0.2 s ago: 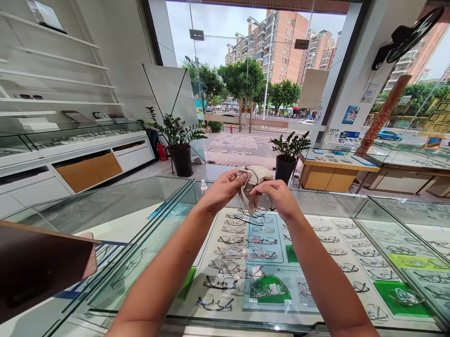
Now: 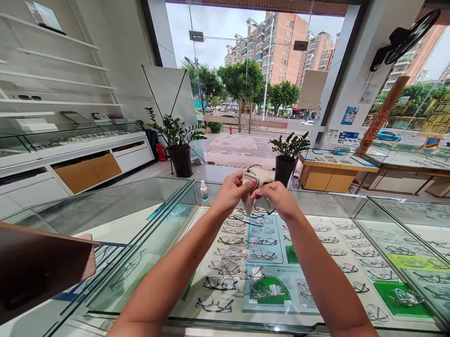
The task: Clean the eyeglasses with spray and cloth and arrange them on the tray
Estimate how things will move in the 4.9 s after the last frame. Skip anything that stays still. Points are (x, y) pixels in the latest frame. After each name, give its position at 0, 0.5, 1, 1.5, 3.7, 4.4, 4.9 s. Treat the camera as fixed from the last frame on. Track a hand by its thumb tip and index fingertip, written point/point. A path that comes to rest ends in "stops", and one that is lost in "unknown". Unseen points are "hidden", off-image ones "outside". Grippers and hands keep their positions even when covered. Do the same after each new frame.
beige cleaning cloth: (255, 185) (251, 186) (256, 204) (257, 197) (192, 229) (195, 224) (195, 224)
thin round metal eyeglasses: (258, 189) (264, 189) (264, 176) (264, 176) (264, 176) (260, 178) (262, 180)
left hand: (258, 182)/(256, 180) (248, 169)/(253, 175) (260, 182)/(261, 193) (262, 178)/(261, 187) (209, 197)/(200, 193) (263, 186)/(252, 167) (264, 185)/(248, 171)
right hand: (256, 191)/(252, 198) (265, 182)/(258, 189) (264, 176)/(257, 176) (260, 177)/(252, 178) (268, 175)/(265, 179) (269, 180)/(268, 187) (272, 178)/(271, 178)

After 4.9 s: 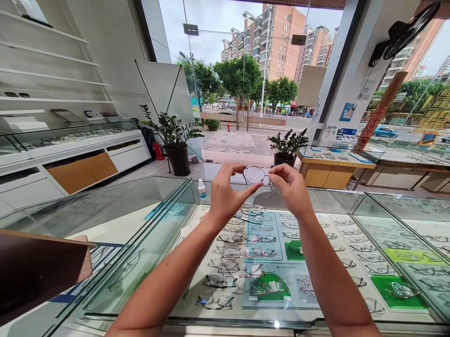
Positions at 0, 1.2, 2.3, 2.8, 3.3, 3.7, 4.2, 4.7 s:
thin round metal eyeglasses: (261, 178) (253, 169) (254, 167) (253, 167) (253, 167) (252, 165) stops
left hand: (263, 183)/(247, 169) (253, 175)/(232, 167) (246, 172)/(232, 163) (249, 174)/(230, 162) (249, 178)/(226, 163) (246, 175)/(223, 160) (244, 173)/(223, 159) (245, 171)/(226, 160)
right hand: (271, 176)/(270, 176) (263, 173)/(275, 163) (265, 173)/(276, 162) (264, 175)/(276, 164) (263, 173)/(277, 159) (263, 174)/(276, 159) (278, 167)/(275, 161) (268, 172)/(268, 167)

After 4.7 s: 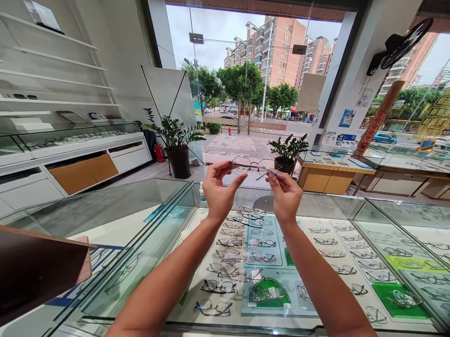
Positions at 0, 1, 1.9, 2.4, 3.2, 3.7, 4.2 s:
thin round metal eyeglasses: (253, 168) (250, 170) (254, 172) (244, 179) (257, 216) (256, 217) (252, 213)
left hand: (247, 175)/(229, 164) (246, 178)/(223, 163) (249, 173)/(249, 183) (248, 177)/(245, 183) (246, 229)/(246, 228) (244, 230)/(244, 228) unknown
right hand: (270, 176)/(269, 171) (279, 169)/(271, 163) (275, 170)/(269, 168) (252, 192)/(251, 177) (267, 190)/(285, 202) stops

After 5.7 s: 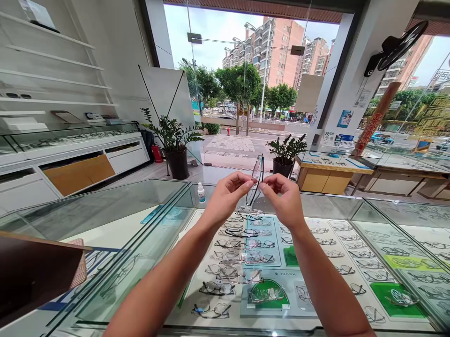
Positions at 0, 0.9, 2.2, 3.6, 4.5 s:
dark-rimmed round eyeglasses: (256, 181) (247, 171) (252, 182) (252, 186) (266, 184)
left hand: (257, 182)/(252, 185) (245, 175)/(238, 178) (254, 184)/(249, 187) (248, 176)/(243, 179) (212, 183)/(197, 174)
right hand: (261, 184)/(262, 187) (284, 172)/(288, 161) (268, 181)/(262, 178) (254, 188)/(252, 180) (263, 180)/(257, 184)

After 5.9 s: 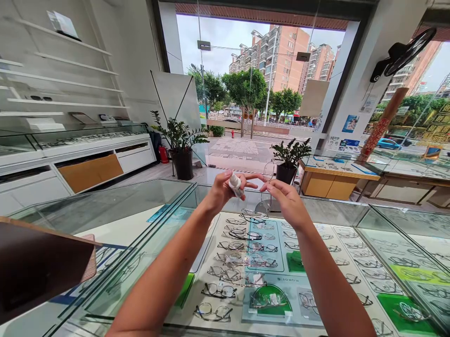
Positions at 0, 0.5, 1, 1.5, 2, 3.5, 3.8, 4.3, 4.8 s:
dark-rimmed round eyeglasses: (268, 189) (259, 194) (254, 195) (268, 187) (270, 187) (266, 214) stops
small white spray bottle: (236, 185) (236, 189) (242, 193) (248, 199) (250, 199) (194, 203) stops
left hand: (233, 169)/(241, 192) (237, 174)/(237, 200) (247, 179)/(240, 202) (261, 195)/(242, 208) (266, 197)/(245, 207) (198, 206)/(194, 203) (197, 204)/(188, 197) (209, 218)/(205, 216) (205, 212)/(199, 214)
right hand: (267, 184)/(262, 194) (258, 194)/(250, 205) (252, 200)/(245, 212) (267, 185)/(259, 192) (267, 185)/(258, 193) (274, 217)/(267, 222) stops

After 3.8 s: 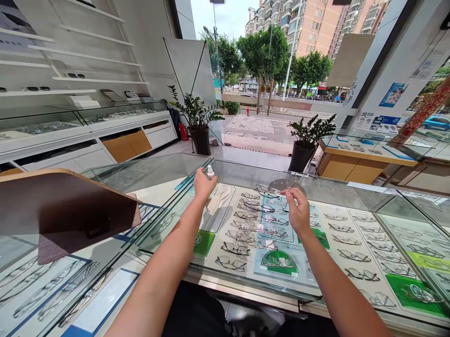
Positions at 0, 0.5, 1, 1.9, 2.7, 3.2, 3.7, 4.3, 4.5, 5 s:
beige cleaning cloth: (217, 198) (217, 200) (215, 196) (279, 190) (271, 192) (276, 193) (275, 191) (275, 191) (273, 195) (272, 195)
dark-rimmed round eyeglasses: (280, 189) (280, 188) (279, 189) (281, 197) (276, 199) (275, 202) (275, 199) (276, 198) (276, 200) (274, 202)
left hand: (214, 176)/(205, 169) (225, 189)/(221, 187) (221, 183)/(216, 184) (274, 180)/(265, 183) (276, 192)/(269, 185) (278, 195)/(276, 194) (273, 186)/(273, 193) (275, 191)/(275, 192) (276, 190)/(273, 194) (276, 189)/(272, 195)
right hand: (288, 192)/(281, 196) (290, 192)/(282, 195) (289, 192)/(281, 195) (280, 196)/(273, 203) (272, 204)/(266, 213) (272, 204)/(265, 213) (274, 202)/(270, 209) (274, 202)/(271, 206) (271, 204)/(268, 206) (271, 204)/(269, 205)

